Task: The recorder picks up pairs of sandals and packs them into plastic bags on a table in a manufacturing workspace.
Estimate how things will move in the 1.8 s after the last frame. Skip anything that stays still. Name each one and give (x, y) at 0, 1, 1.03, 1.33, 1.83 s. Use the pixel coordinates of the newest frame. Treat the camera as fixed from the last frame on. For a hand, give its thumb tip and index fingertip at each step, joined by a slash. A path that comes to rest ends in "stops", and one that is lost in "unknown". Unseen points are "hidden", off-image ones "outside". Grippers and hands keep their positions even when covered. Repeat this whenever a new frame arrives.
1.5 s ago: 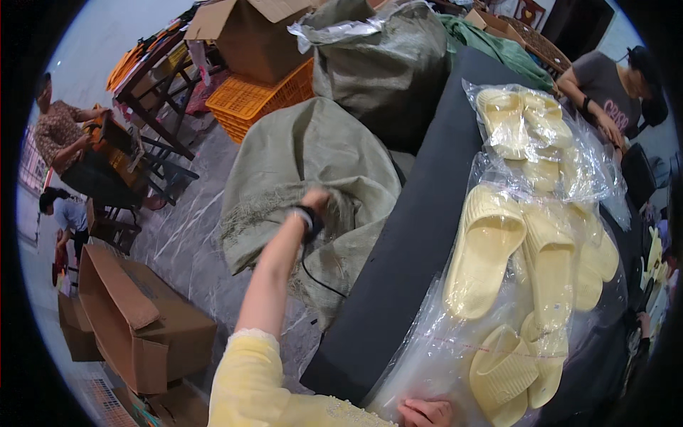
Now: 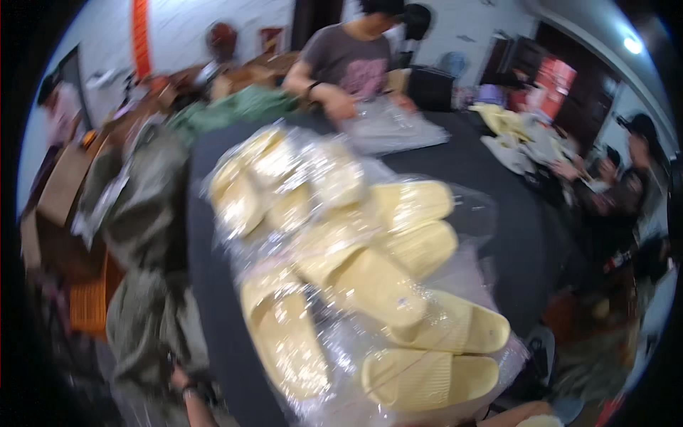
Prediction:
gray-green woven sack: (155, 342) (154, 307) stops
left hand: (175, 361)/(172, 363) (168, 335)/(169, 335) (168, 336)/(169, 336) (164, 339)/(163, 338) (160, 342)/(155, 338)

